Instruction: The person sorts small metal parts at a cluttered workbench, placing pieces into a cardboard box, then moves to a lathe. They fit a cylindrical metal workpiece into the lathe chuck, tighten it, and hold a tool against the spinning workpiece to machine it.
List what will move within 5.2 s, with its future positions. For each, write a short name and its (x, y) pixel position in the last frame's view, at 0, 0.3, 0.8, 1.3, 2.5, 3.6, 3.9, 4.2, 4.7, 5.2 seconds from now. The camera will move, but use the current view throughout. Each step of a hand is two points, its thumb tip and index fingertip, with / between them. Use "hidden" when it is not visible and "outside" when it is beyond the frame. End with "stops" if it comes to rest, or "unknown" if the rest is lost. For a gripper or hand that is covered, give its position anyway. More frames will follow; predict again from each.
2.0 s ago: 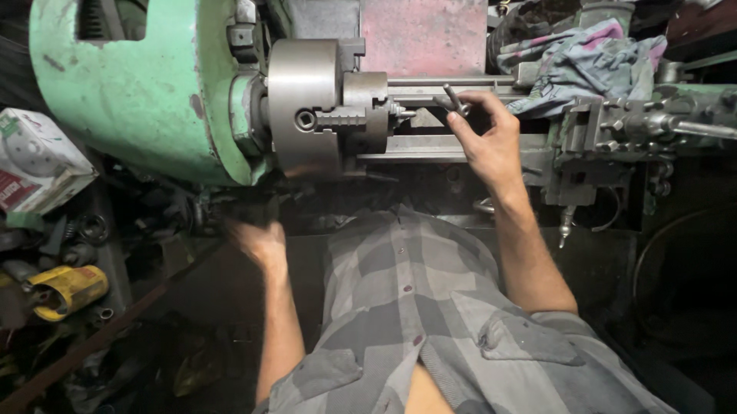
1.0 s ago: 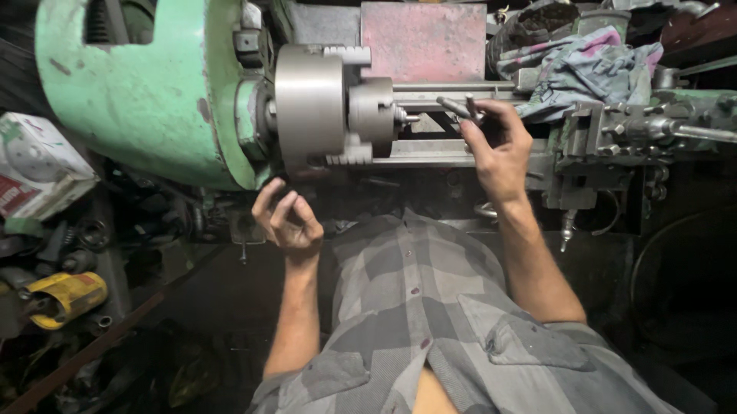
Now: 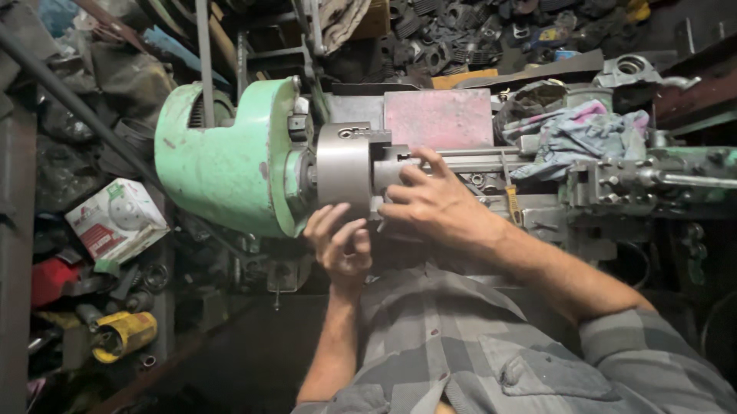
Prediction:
T-handle steel chuck key: (421, 168) (409, 180) (390, 198) (394, 211) (389, 222) (398, 268) hidden hidden hidden hidden
yellow-handled file: (510, 190) (510, 190) (510, 190) (510, 190) (510, 190) (510, 190) (506, 172) (488, 172) (463, 177) (456, 174)
left hand: (362, 222)/(359, 217) (387, 207)/(380, 191) (373, 220)/(375, 213) (386, 230)/(400, 217) (375, 229)/(386, 218) (398, 274)/(393, 266) (389, 264)/(385, 260) (289, 266)/(255, 262) (297, 277)/(268, 255) (294, 277)/(268, 257)
right hand: (403, 217)/(380, 206) (417, 206)/(386, 174) (406, 220)/(378, 194) (422, 237)/(406, 198) (414, 220)/(419, 189) (494, 213)/(497, 211) (497, 179)/(510, 167) (488, 176)/(488, 164) (460, 182)/(461, 174) (457, 184)/(455, 173)

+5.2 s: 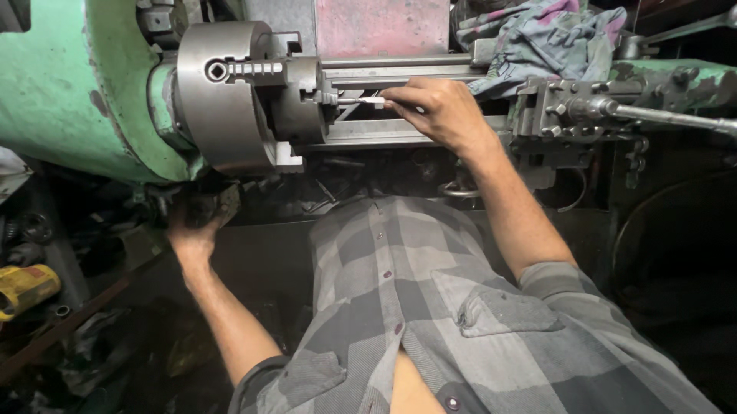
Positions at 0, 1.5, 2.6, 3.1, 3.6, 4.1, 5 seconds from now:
yellow-handled file: (378, 101) (378, 98) (375, 98) (376, 99) (414, 93) (384, 102) (379, 98)
left hand: (222, 210)/(187, 190) (219, 197)/(173, 193) (216, 191)/(175, 189) (214, 192)/(174, 189) (221, 207)/(166, 197) (216, 211)/(168, 199) (218, 199)/(167, 207)
right hand: (388, 108)/(386, 94) (382, 105)/(387, 96) (383, 103)/(389, 96) (382, 106)/(387, 99) (418, 99)/(419, 94) (389, 110)/(390, 98) (385, 107)/(387, 95)

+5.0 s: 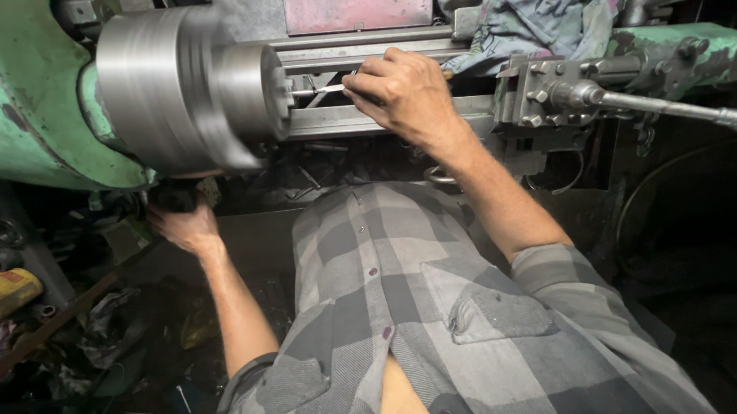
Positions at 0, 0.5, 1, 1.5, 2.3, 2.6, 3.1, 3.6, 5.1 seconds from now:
yellow-handled file: (339, 89) (333, 88) (330, 91) (347, 95) (419, 61) (413, 96) stops
thin metal pin with round head: hidden hidden hidden hidden (406, 108) (406, 108) (404, 111) (400, 115) outside
round steel lathe chuck: (184, 90) (184, 90) (184, 90) (184, 90) (184, 90) (184, 90) (184, 90) (184, 90) (208, 87)
left hand: (199, 190)/(148, 200) (196, 191)/(147, 203) (199, 189)/(150, 198) (197, 189)/(145, 195) (204, 194)/(153, 193) (204, 191)/(153, 189) (203, 190)/(158, 188) (205, 193)/(187, 177) (120, 16)/(143, 3)
right hand: (350, 96)/(350, 83) (350, 100)/(350, 85) (348, 99)/(351, 86) (357, 95)/(363, 86) (432, 68)/(438, 44) (434, 109)/(424, 83) (407, 103)/(408, 99) (394, 124)/(392, 110) outside

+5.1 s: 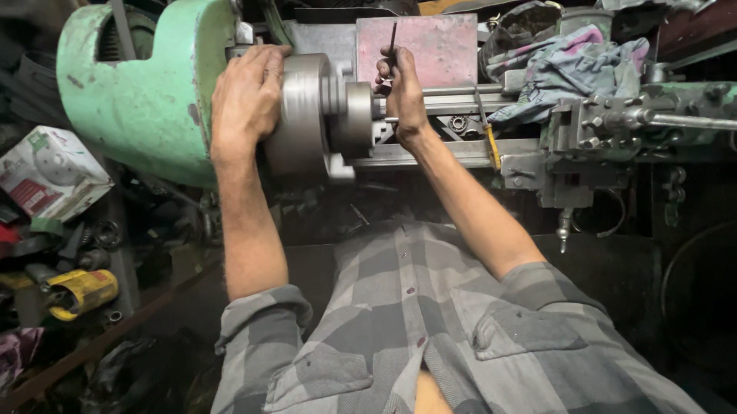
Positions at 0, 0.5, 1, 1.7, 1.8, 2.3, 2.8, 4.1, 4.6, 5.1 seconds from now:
thin metal pin with round head: (391, 48) (463, 98) (452, 128) (406, 120) (405, 121) (398, 123) (404, 120) (406, 119) (405, 120) (424, 119)
left hand: (276, 55)/(285, 52) (269, 61)/(280, 49) (260, 64)/(276, 48) (257, 72)/(271, 52) (257, 73)/(272, 53) (260, 76)/(275, 56) (266, 75)/(278, 56) (272, 76)/(282, 55) stops
right hand: (410, 52)/(388, 53) (493, 91)/(461, 87) (450, 134)/(447, 123) (415, 128)/(412, 116) (415, 128)/(412, 116) (398, 138)/(393, 101) (419, 120)/(413, 115) (416, 132)/(413, 109) (414, 132)/(413, 109) (429, 125)/(433, 111)

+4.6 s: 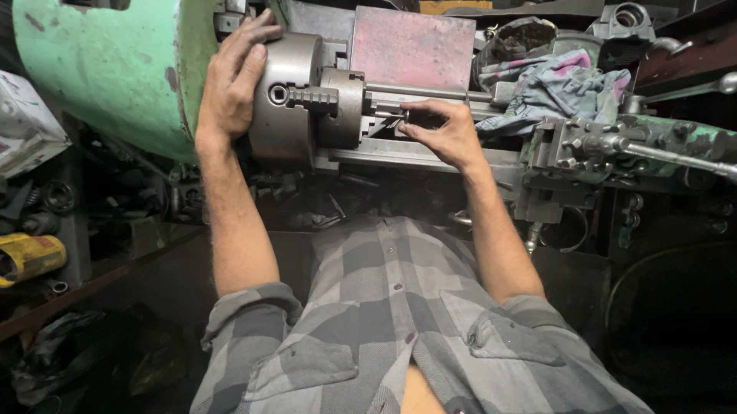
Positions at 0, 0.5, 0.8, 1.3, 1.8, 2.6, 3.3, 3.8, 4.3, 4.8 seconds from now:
thin metal pin with round head: (395, 116) (414, 118) (419, 118) (445, 146) (435, 153) (428, 156) stops
round steel lathe chuck: (299, 101) (299, 98) (304, 101) (316, 100) (313, 101) stops
left hand: (263, 51)/(275, 29) (262, 51)/(275, 31) (264, 51)/(274, 30) (272, 59)/(271, 52) unknown
right hand: (402, 130)/(404, 106) (418, 124)/(423, 111) (431, 130)/(434, 117) (449, 148)/(449, 145) (431, 159)/(435, 149) (433, 188)/(421, 178) (399, 212)/(386, 204) (380, 219)/(365, 213) (379, 195)/(371, 206) (378, 232)/(370, 220)

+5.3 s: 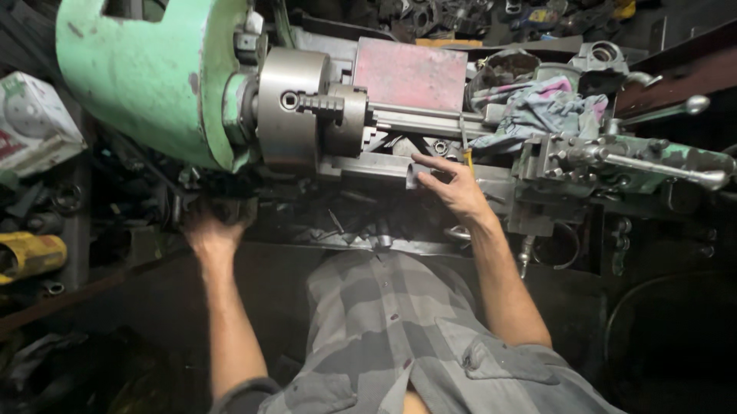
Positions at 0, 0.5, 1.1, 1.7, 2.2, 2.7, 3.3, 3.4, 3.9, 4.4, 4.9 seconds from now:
dark strip of emery cloth: (413, 176) (399, 129) (390, 145) (390, 146) (385, 146) (391, 147) (387, 146) (396, 142) (389, 144) (392, 143) (388, 132)
left hand: (252, 212)/(206, 196) (254, 202)/(207, 193) (254, 201)/(208, 193) (255, 201)/(207, 199) (254, 198)/(199, 198) (254, 199)/(203, 194) (253, 198)/(206, 194) (255, 199)/(207, 195) (251, 195)/(208, 192) stops
right hand: (419, 177)/(414, 160) (397, 137)/(398, 119) (388, 137)/(387, 125) (390, 136)/(388, 124) (387, 137)/(386, 125) (389, 137)/(388, 125) (387, 137)/(387, 126) (397, 138)/(397, 129) (391, 134)/(390, 122) stops

